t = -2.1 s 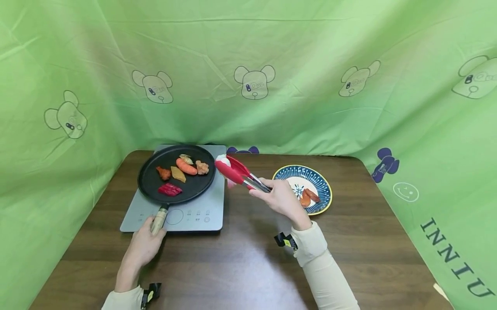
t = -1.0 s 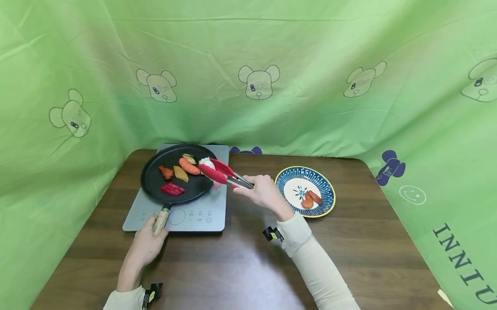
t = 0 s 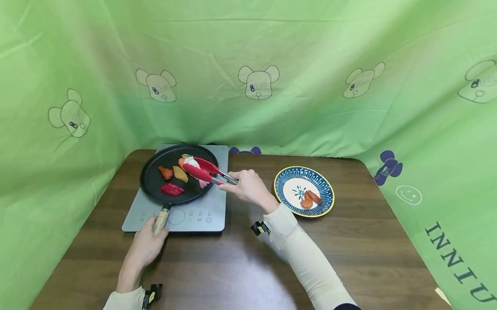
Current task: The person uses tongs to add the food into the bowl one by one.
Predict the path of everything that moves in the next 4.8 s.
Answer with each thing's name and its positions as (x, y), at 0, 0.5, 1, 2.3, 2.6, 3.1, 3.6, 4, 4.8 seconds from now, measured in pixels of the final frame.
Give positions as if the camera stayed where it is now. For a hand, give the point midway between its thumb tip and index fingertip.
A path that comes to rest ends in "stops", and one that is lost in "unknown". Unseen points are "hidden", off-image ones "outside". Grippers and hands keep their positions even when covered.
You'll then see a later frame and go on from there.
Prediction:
red-tipped metal tongs: (211, 173) (205, 173) (203, 172) (196, 162) (189, 166) (184, 169) (183, 170) (187, 171) (199, 166)
white and pink sushi piece: (195, 168) (189, 168) (188, 168) (184, 159) (176, 164) (171, 166) (171, 167) (176, 172) (176, 173)
right hand: (226, 182) (220, 181) (217, 179) (211, 167) (204, 174) (199, 176) (199, 181) (204, 181) (217, 177)

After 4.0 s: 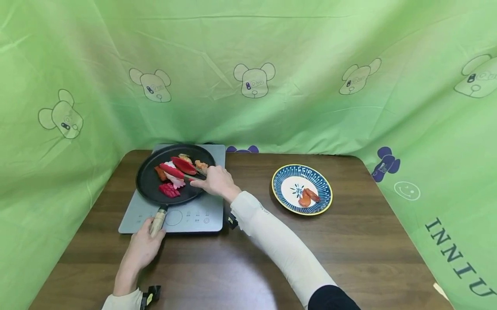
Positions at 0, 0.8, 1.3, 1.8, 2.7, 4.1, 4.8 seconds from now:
red-tipped metal tongs: (183, 171) (196, 166) (213, 164) (232, 166) (265, 170) (320, 176) (331, 196)
right hand: (201, 181) (214, 176) (232, 177) (247, 180) (280, 188) (335, 187) (349, 203)

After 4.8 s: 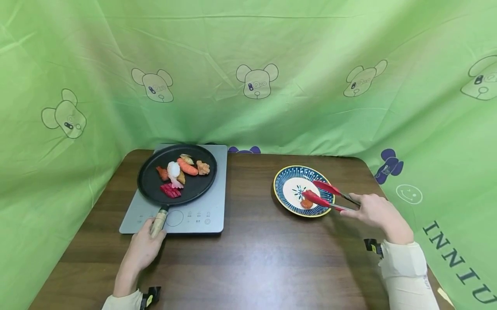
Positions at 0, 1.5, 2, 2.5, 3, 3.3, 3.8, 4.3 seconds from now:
red-tipped metal tongs: (333, 198) (334, 196) (335, 191) (333, 189) (332, 187) (329, 186) (321, 185) (308, 182)
dark brown chicken wing: hidden (318, 191) (318, 180) (315, 178) (312, 175) (308, 174) (299, 172) (285, 170)
right hand: (351, 205) (350, 206) (352, 199) (350, 200) (349, 198) (347, 198) (338, 196) (327, 194)

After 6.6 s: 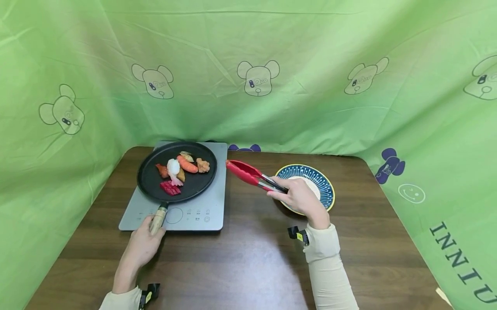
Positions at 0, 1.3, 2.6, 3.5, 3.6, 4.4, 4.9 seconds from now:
red-tipped metal tongs: (257, 177) (233, 185) (217, 185) (209, 183) (208, 182) (204, 179) (211, 175)
dark brown chicken wing: (235, 167) (211, 176) (195, 177) (190, 178) stops
right hand: (272, 189) (249, 194) (233, 194) (224, 191) (222, 191) (220, 189) (229, 187)

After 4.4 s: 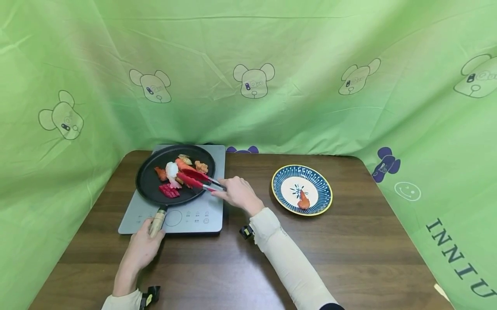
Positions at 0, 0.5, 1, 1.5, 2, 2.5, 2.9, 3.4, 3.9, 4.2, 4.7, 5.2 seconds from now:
red-tipped metal tongs: (203, 181) (210, 177) (245, 177) (275, 182) (299, 187) (314, 198) (319, 205) (321, 205) (322, 206) (323, 204) (326, 199) (322, 195)
orange-brown chicken drumstick: (304, 201) (304, 201) (304, 201) (304, 201) (304, 201) (304, 201) (304, 201) (304, 201) (306, 199) (307, 199) (310, 191) (307, 185)
right hand: (218, 191) (227, 188) (261, 191) (290, 197) (315, 199) (330, 209) (335, 214) (339, 214) (341, 219) (341, 216) (340, 210) (338, 205)

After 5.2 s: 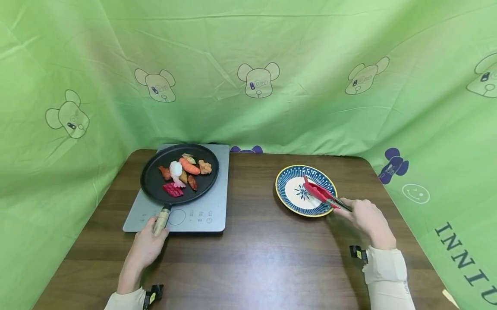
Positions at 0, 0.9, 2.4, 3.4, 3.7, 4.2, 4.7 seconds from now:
red-tipped metal tongs: (327, 196) (324, 192) (299, 185) (267, 180) (260, 182) (246, 184) (235, 184)
orange-brown chicken drumstick: (311, 186) (307, 179) (281, 170) (248, 168) (241, 171) (226, 175) (214, 176)
right hand: (343, 207) (342, 208) (320, 204) (289, 198) (282, 201) (267, 199) (254, 196)

